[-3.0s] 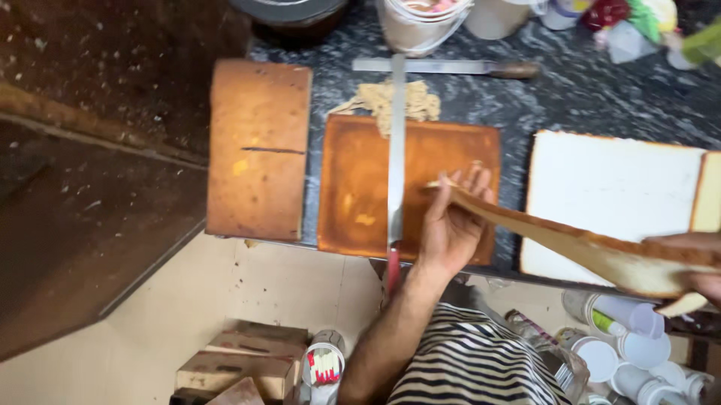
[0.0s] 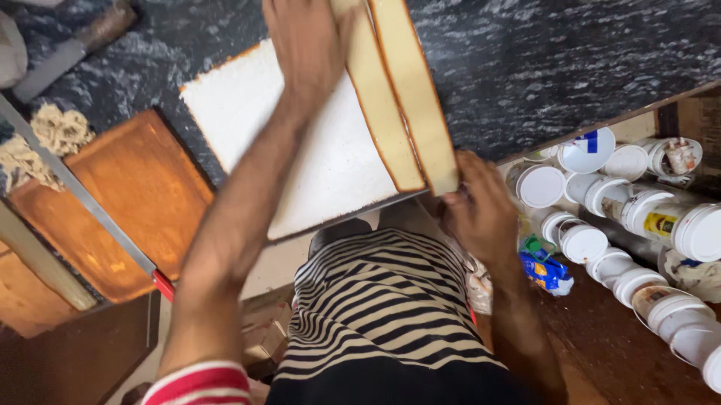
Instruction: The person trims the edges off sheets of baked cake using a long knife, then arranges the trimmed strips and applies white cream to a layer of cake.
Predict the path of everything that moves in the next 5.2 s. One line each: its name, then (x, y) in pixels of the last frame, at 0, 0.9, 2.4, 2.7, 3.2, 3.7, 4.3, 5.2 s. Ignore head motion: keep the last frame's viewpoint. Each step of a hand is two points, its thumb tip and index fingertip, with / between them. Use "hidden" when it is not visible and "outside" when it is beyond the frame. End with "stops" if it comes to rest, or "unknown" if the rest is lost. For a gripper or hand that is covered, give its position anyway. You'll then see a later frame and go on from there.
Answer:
long sponge cake strip: (415, 90) (382, 90) stops
long knife with brown wooden handle: (70, 54) (70, 54) (70, 54) (70, 54) (76, 50) outside (411, 1) outside
left hand: (365, 27)/(327, 4) (427, 152)/(377, 53) (337, 236)/(288, 200) (194, 293)/(160, 319) (178, 327)/(148, 330) (170, 268)/(154, 253) outside outside
right hand: (440, 195)/(456, 157) (486, 187)/(498, 160) (414, 212)/(425, 163) (345, 196)/(347, 161) (84, 58)/(46, 44) outside outside outside

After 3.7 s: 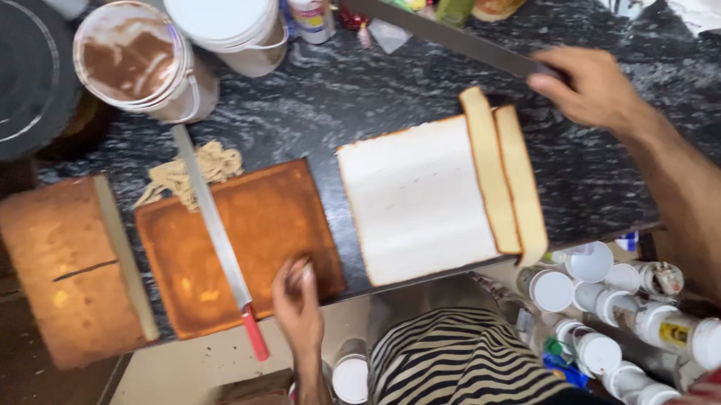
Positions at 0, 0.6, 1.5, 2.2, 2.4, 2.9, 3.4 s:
long knife with brown wooden handle: (479, 48) (520, 115) (510, 107) (510, 108) (500, 106) (568, 107) (571, 163)
small sponge cake offcut: hidden hidden (450, 93) (451, 94) (447, 94) (472, 56) (472, 56)
left hand: (307, 276)/(292, 261) (450, 79)/(411, 73) (455, 104)/(427, 79) (453, 104)/(431, 78) (450, 105)/(429, 78) (423, 89)/(403, 78) (475, 296)/(467, 294)
right hand: (529, 86)/(531, 64) (588, 106)/(581, 91) (564, 94)/(555, 79) (564, 96)/(556, 83) (554, 92)/(548, 78) (634, 133)/(636, 120) (636, 230)/(633, 217)

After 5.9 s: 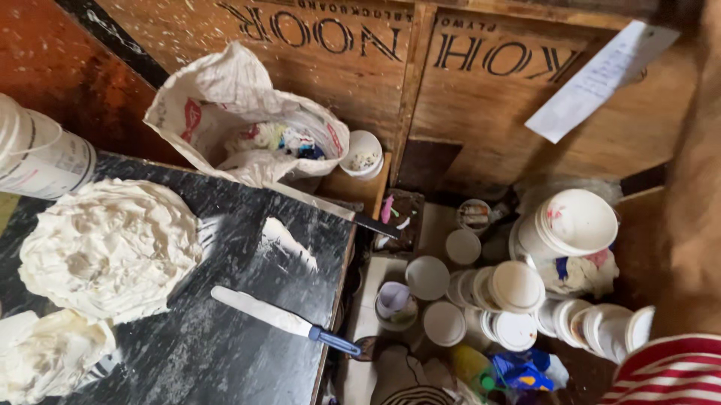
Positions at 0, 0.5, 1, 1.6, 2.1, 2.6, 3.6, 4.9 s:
right hand: (600, 113)/(611, 102) (504, 209)/(512, 196) (470, 195)/(477, 175) (325, 301)/(296, 281) outside outside outside outside

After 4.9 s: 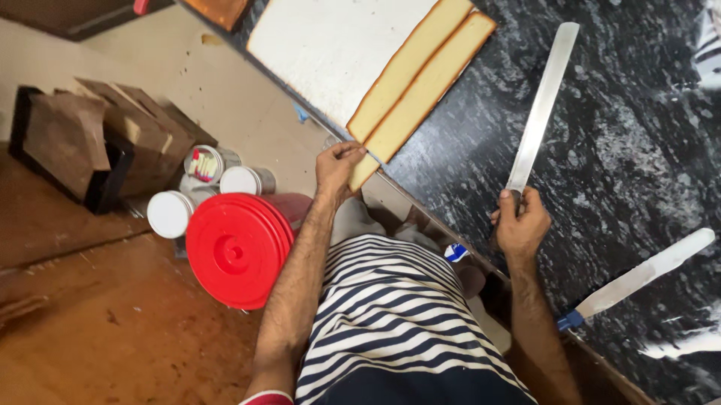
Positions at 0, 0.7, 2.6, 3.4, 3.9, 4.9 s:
long knife with brown wooden handle: (539, 126) (542, 133) (480, 93) stops
small sponge cake offcut: (363, 171) (459, 3) outside outside (477, 101) (335, 129)
left hand: (363, 151)/(360, 147) outside (459, 77)/(461, 19) outside (468, 106)/(485, 77) (239, 5)/outside

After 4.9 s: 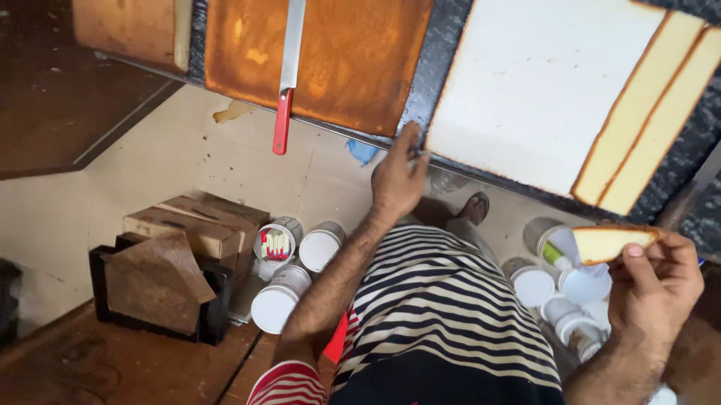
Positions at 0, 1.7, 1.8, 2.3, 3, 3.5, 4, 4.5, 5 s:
blue-handled icing spatula: outside outside outside outside outside (708, 238) outside (687, 187) (637, 178)
small sponge cake offcut: (612, 242) hidden outside stops
left hand: (428, 156)/(413, 124) (414, 105)/(411, 88) (403, 103)/(399, 89) (393, 100)/(396, 89) (399, 95)/(396, 87) (384, 95)/(387, 95) (392, 98)/(397, 92) (403, 110)/(401, 96) (416, 109)/(417, 95)
right hand: (631, 246)/(648, 244) outside outside outside outside (696, 278)/outside outside (679, 248)/(704, 224) (641, 248)/(649, 220)

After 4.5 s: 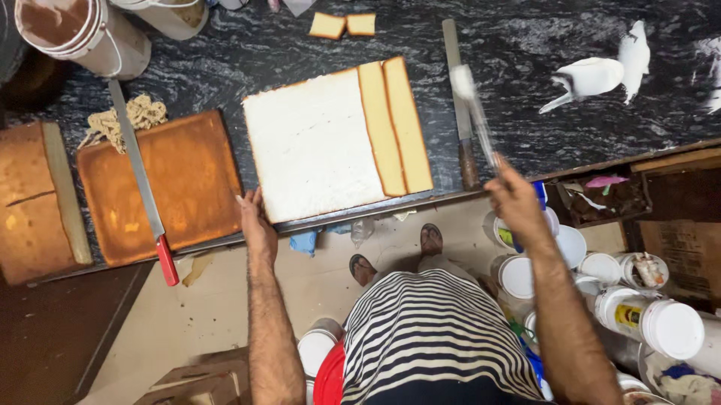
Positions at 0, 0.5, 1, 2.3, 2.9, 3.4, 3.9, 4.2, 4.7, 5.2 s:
blue-handled icing spatula: (482, 133) (431, 150) (436, 205) (406, 104) (403, 165) (507, 171) (593, 97) (480, 123) (439, 210) (429, 157)
left hand: (241, 202)/(252, 190) (247, 196)/(260, 183) (241, 196)/(252, 183) (256, 191)/(260, 179) (253, 192)/(259, 177) (246, 191)/(250, 175) (234, 192)/(247, 180) (235, 194)/(243, 184) (243, 196)/(245, 183) (237, 193)/(239, 182)
right hand: (493, 182)/(495, 155) (455, 201)/(449, 176) (463, 260)/(456, 229) (423, 137)/(417, 114) (418, 216)/(416, 190) (521, 237)/(525, 210) (591, 136)/(598, 116) (505, 164)/(501, 141) (476, 249)/(461, 225) (480, 172)/(448, 164)

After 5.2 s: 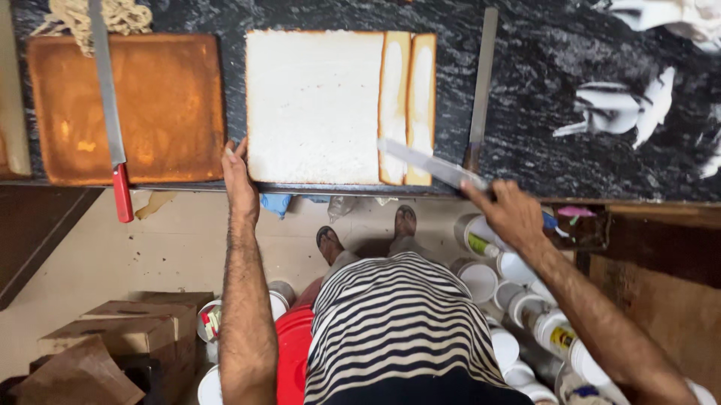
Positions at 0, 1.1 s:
blue-handled icing spatula: (444, 171) (475, 89)
right hand: (489, 201)/(461, 183) (484, 127)/(479, 100)

